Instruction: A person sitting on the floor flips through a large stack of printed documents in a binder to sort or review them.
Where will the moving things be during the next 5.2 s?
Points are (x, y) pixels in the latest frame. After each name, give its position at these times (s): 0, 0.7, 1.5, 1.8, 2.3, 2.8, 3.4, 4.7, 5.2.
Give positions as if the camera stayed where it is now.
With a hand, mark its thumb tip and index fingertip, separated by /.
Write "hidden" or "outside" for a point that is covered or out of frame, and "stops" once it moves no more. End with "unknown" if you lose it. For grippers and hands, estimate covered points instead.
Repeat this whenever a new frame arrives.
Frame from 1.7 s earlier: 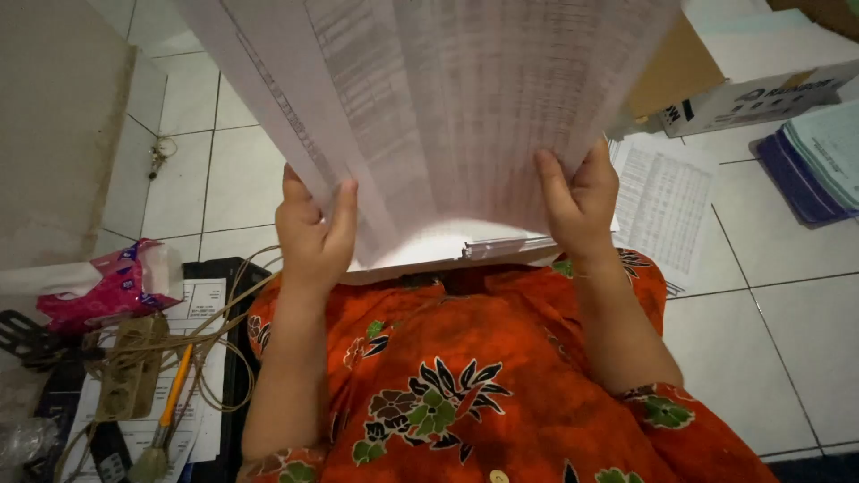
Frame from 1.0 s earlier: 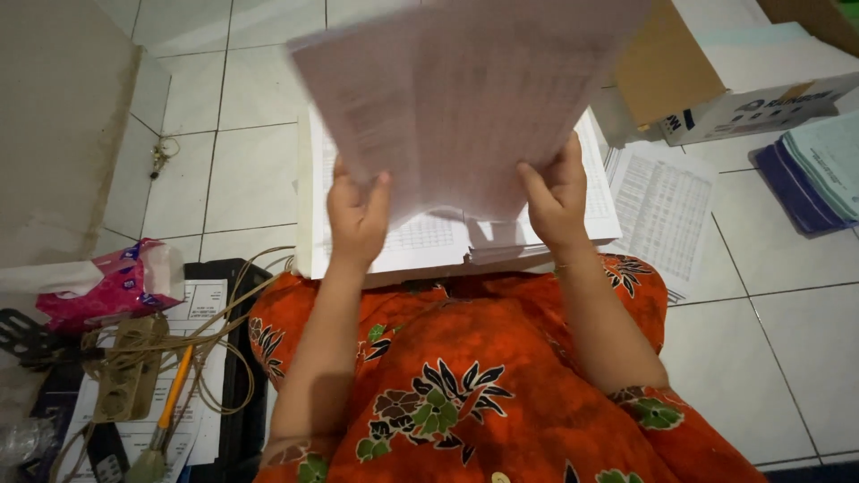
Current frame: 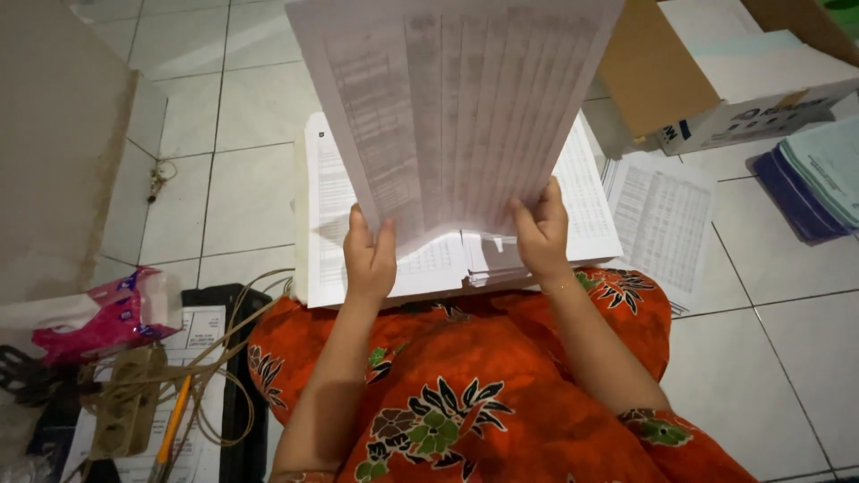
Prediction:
sheaf of printed table sheets: (454, 114) (707, 158) (663, 214) stops
sheaf of printed sheets with header logos: hidden (522, 163) (522, 163) (522, 163) (526, 165) (549, 193) (393, 203) (555, 168) (422, 187)
left hand: (389, 220)/(387, 198) (628, 221)/(622, 176) (631, 248)/(617, 246) (718, 186)/(680, 166) (421, 257)/(392, 206) (391, 339)/(384, 295) (388, 286)/(388, 293) (498, 256)/(488, 232) (363, 306)/(370, 298)
right hand: (515, 201)/(524, 172) (735, 256)/(763, 229) (687, 275)/(698, 258) (701, 268)/(718, 264) (550, 257)/(550, 205) (592, 286)/(566, 255) (416, 311)/(410, 275) (568, 243)/(568, 246) (452, 254)/(437, 244)

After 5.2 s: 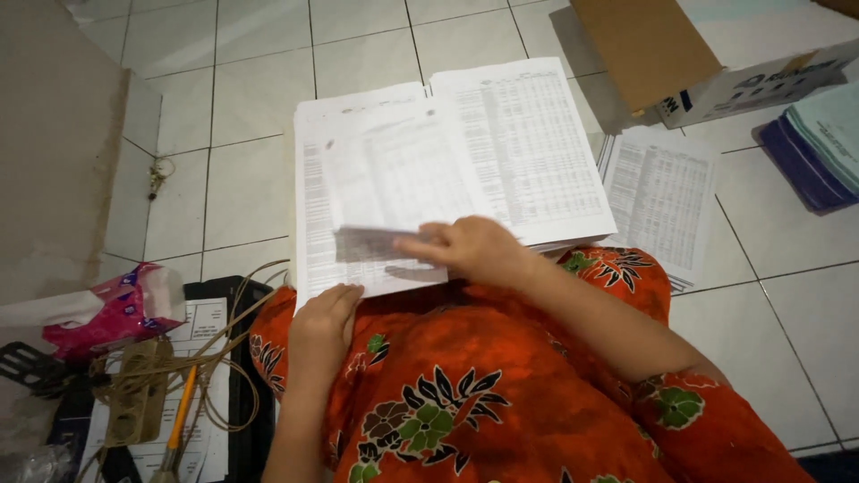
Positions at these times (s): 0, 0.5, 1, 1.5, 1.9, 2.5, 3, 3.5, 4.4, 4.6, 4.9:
sheaf of printed sheets with header logos: (409, 181) (419, 162) (540, 138) (528, 138) (427, 158) (445, 124) (545, 149) (545, 151) (420, 204) (403, 223) (411, 261)
left hand: (355, 301)/(362, 293) (449, 281)/(449, 273) (494, 253)/(489, 227) (450, 262)/(409, 213) (366, 298)/(377, 284) (488, 263)/(480, 223) (496, 250)/(493, 242) (486, 253)/(468, 254) (376, 313)/(389, 294) (379, 320)/(385, 312) (243, 325)/(244, 309)
right hand: (440, 247)/(425, 238) (456, 226)/(444, 221) (574, 216)/(558, 210) (553, 201)/(547, 197) (441, 234)/(428, 222) (512, 161)/(470, 171) (553, 245)/(560, 234) (562, 243)/(565, 239) (437, 277)/(421, 264) (448, 302)/(416, 298) (475, 339)/(424, 335)

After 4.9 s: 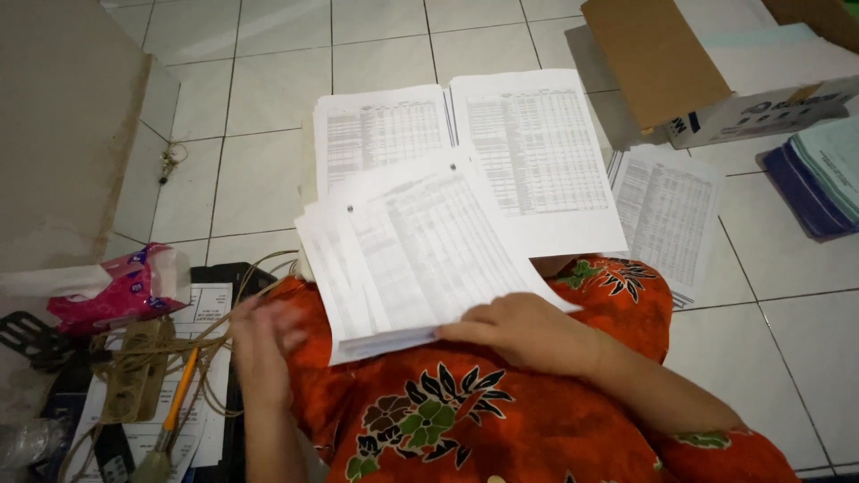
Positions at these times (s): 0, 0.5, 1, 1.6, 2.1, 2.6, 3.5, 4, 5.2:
sheaf of printed sheets with header logos: (427, 255) (435, 326) (446, 199) (476, 131) (493, 79) (487, 104) (493, 81) (485, 93) (685, 201)
left hand: (257, 309)/(257, 294) (360, 333)/(355, 297) (367, 246)/(356, 202) (382, 210)/(356, 179) (414, 159)/(391, 124) (406, 153)/(376, 117) (404, 159)/(406, 140) (394, 193)/(399, 180) (645, 227)/(633, 206)
right hand: (484, 336)/(436, 328) (547, 258)/(537, 254) (560, 201)/(554, 176) (559, 187)/(570, 161) (562, 161)/(577, 139) (552, 134)/(610, 78) (543, 143)/(558, 111) (534, 175)/(551, 144) (698, 272)/(714, 260)

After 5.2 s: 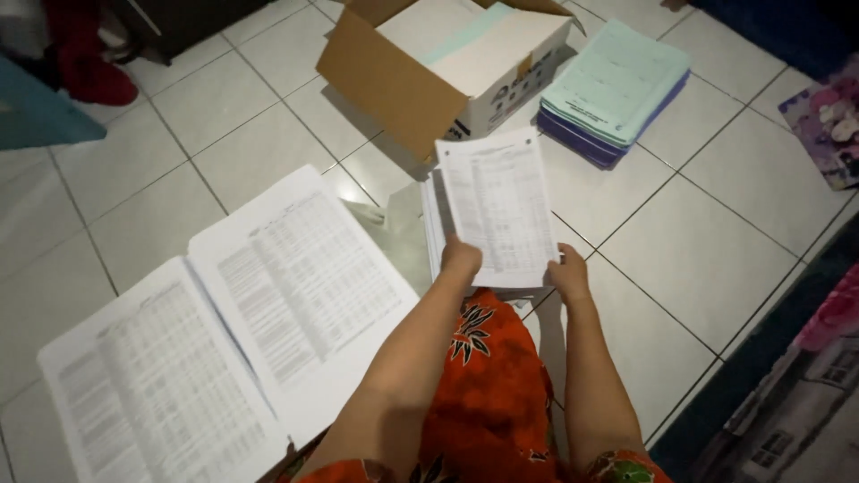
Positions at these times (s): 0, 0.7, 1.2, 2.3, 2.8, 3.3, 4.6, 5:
sheaf of printed sheets with header logos: (499, 212) (485, 235) stops
sheaf of printed table sheets: (302, 288) (302, 288) (317, 288) (193, 385) (265, 308) (317, 282) (275, 259) (329, 296)
left hand: (478, 260)/(460, 242) (448, 199)/(411, 171) (249, 478)/(183, 441) outside (322, 453)/(293, 439) (286, 451)/(236, 413) (359, 424)/(312, 367) (310, 416)/(313, 423)
right hand: (546, 264)/(553, 244) (546, 241)/(560, 226) (366, 415)/(341, 354) (256, 461)/(238, 442) (366, 329)/(293, 360) (394, 348)/(353, 337) (363, 316)/(330, 319) (406, 372)/(366, 361)

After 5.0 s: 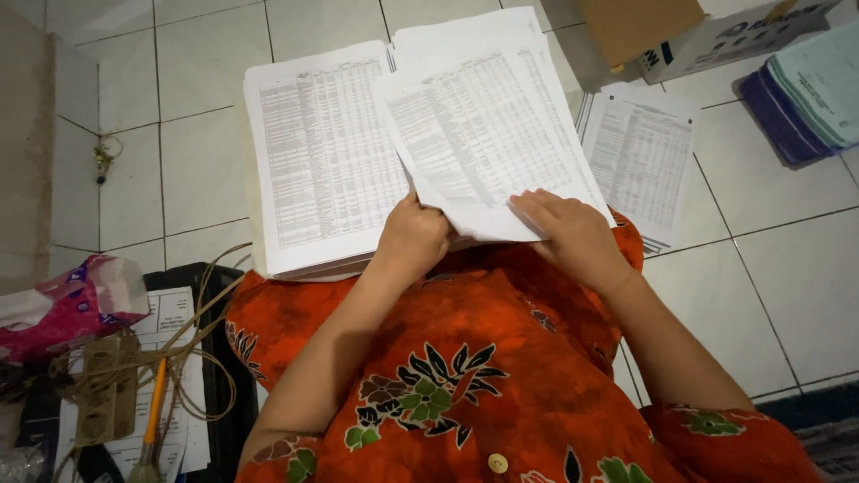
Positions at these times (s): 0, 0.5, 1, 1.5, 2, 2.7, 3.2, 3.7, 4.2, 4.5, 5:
sheaf of printed table sheets: (490, 141) (368, 99) (343, 187) (527, 55) (488, 120) (489, 121) (480, 115) (483, 114) (389, 135) (356, 164) (464, 83)
left hand: (439, 229)/(437, 236) (386, 284)/(340, 233) (368, 273)/(363, 268) (472, 235)/(451, 176) (453, 232)/(443, 220) (452, 229)/(444, 214) (456, 210)/(456, 207) (441, 207)/(432, 188) (352, 300)/(344, 270) (359, 258)/(360, 251) (455, 233)/(447, 205)
right hand: (534, 233)/(510, 204) (473, 160)/(441, 142) (403, 260)/(385, 239) (591, 109)/(575, 71) (547, 205)/(527, 181) (544, 204)/(528, 181) (536, 196)/(535, 147) (524, 199)/(532, 204) (430, 190)/(371, 189) (386, 263)/(376, 246) (541, 148)/(497, 156)

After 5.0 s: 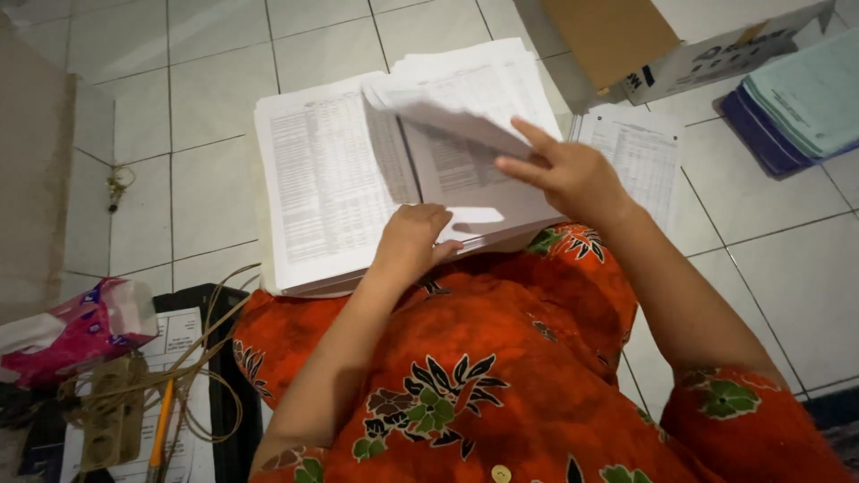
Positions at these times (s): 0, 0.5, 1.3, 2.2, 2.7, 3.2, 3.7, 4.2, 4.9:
sheaf of printed table sheets: (463, 101) (494, 128) (431, 105) (376, 264) (401, 301) (411, 94) (417, 106) (418, 64) (418, 51)
left hand: (458, 243)/(449, 217) (455, 244)/(449, 223) (369, 290)/(337, 247) (300, 318)/(316, 309) (327, 329)/(305, 299) (328, 189)/(299, 163) (317, 187)/(278, 146) (338, 148)/(311, 112) (336, 136)/(323, 104)
right hand: (536, 158)/(495, 166) (527, 221)/(523, 218) (472, 170)/(472, 166) (471, 336)/(448, 339) (523, 228)/(510, 207) (535, 135)/(568, 88) (527, 155)/(546, 105) (497, 130)/(510, 89) (498, 112)/(509, 72)

